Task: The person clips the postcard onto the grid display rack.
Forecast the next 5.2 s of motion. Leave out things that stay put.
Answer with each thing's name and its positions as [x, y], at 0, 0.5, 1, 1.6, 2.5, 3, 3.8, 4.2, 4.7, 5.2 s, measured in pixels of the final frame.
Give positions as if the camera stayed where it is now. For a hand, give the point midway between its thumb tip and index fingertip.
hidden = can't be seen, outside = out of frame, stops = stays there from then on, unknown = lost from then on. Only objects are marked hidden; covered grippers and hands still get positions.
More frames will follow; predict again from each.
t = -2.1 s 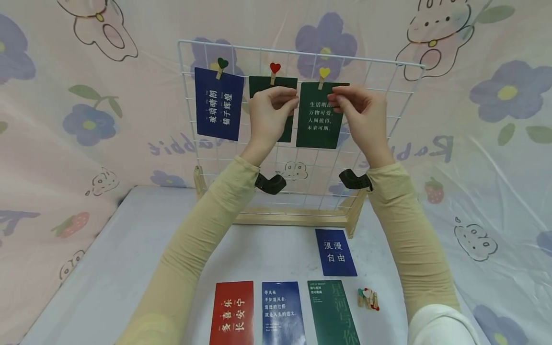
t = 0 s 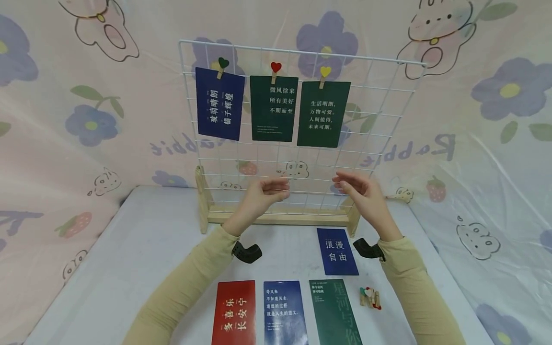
left hand: [292, 189] [291, 203] [288, 216] [294, 229] [312, 250] [319, 247] [326, 246] [328, 245] stops
right hand: [343, 180] [345, 196] [348, 208] [354, 224] [373, 262] [378, 274] [379, 280] [381, 283] [380, 292] [378, 294]

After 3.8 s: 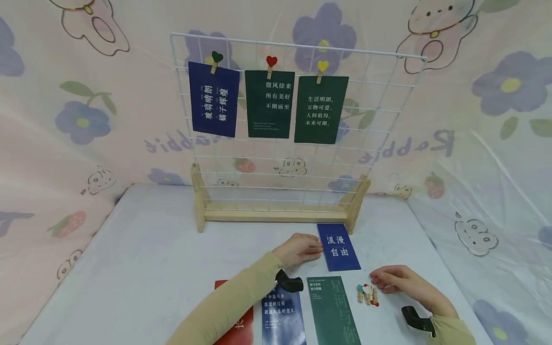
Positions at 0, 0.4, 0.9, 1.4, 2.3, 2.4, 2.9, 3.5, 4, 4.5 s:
blue postcard with four large characters (浪漫自由): [339, 246] [339, 245] [340, 245] [340, 246] [336, 250] [336, 251] [330, 251] [326, 250] [322, 247] [322, 243]
wooden clip with red heart: [375, 297] [375, 297] [375, 297] [375, 297] [374, 295] [374, 295] [372, 292] [373, 283] [376, 279] [367, 276]
left hand: [324, 244] [325, 243] [328, 243] [328, 243] [326, 245] [325, 245] [320, 244] [315, 244] [311, 243] [310, 238]
right hand: [377, 277] [379, 281] [378, 290] [376, 291] [377, 296] [377, 296] [376, 290] [374, 279] stops

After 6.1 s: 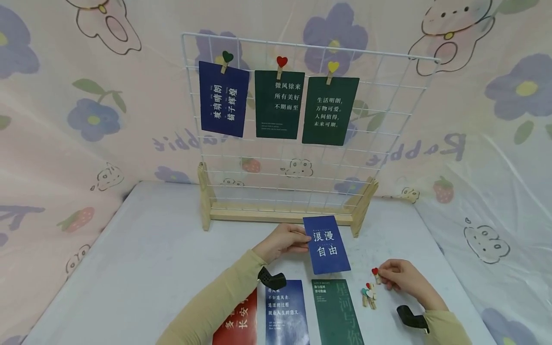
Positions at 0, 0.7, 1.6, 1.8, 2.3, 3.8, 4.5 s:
blue postcard with four large characters (浪漫自由): [326, 244] [325, 243] [329, 214] [332, 204] [343, 181] [374, 120] [379, 119]
wooden clip with red heart: [377, 276] [376, 278] [360, 248] [357, 238] [368, 204] [402, 95] [401, 81]
left hand: [313, 239] [313, 236] [317, 208] [319, 198] [329, 172] [362, 113] [367, 109]
right hand: [381, 274] [378, 278] [360, 247] [359, 238] [371, 204] [415, 88] [415, 71]

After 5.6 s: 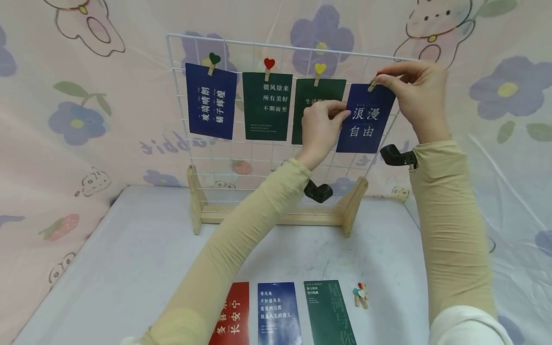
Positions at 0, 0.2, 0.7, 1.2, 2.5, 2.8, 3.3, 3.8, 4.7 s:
left hand: [353, 107] [352, 106] [352, 107] [349, 114] [292, 189] [277, 197] [239, 225] [227, 240] [209, 272]
right hand: [383, 71] [381, 71] [380, 68] [390, 88] [361, 174] [363, 192] [350, 236] [353, 248] [361, 269]

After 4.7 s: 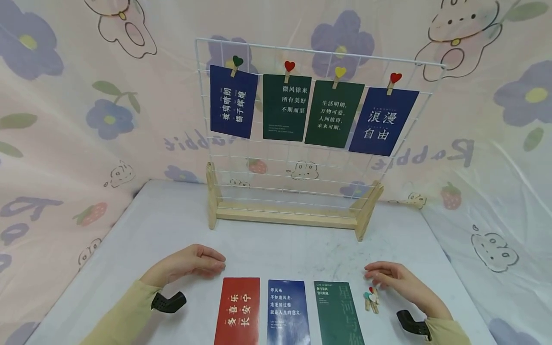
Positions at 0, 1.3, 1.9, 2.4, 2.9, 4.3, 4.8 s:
wooden clip with red heart: [373, 295] [373, 295] [373, 295] [373, 295] [375, 294] [373, 285] [372, 281]
left hand: [223, 265] [226, 280] [227, 283] [227, 284] [227, 282] [225, 279] [224, 274]
right hand: [373, 273] [378, 284] [379, 284] [376, 287] [375, 289] [375, 276] [375, 276]

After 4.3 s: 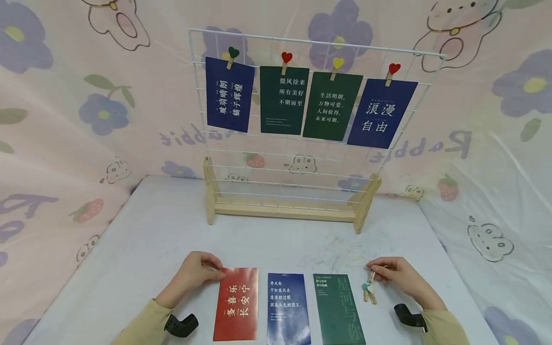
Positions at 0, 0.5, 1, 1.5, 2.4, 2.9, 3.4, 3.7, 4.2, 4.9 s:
red postcard with white characters: [236, 303] [235, 298] [236, 295] [238, 292] [242, 279] [245, 262] [244, 240] [245, 227] [243, 215] [243, 198]
wooden clip with red heart: [372, 277] [370, 273] [369, 273] [368, 273] [370, 266] [359, 246] [341, 226] [326, 215] [307, 206] [282, 190]
left hand: [225, 274] [224, 269] [226, 264] [226, 262] [228, 250] [231, 237] [227, 218] [225, 208] [226, 197] [226, 181]
right hand: [373, 268] [373, 268] [371, 268] [371, 269] [373, 262] [366, 247] [344, 224] [328, 213] [312, 206] [288, 189]

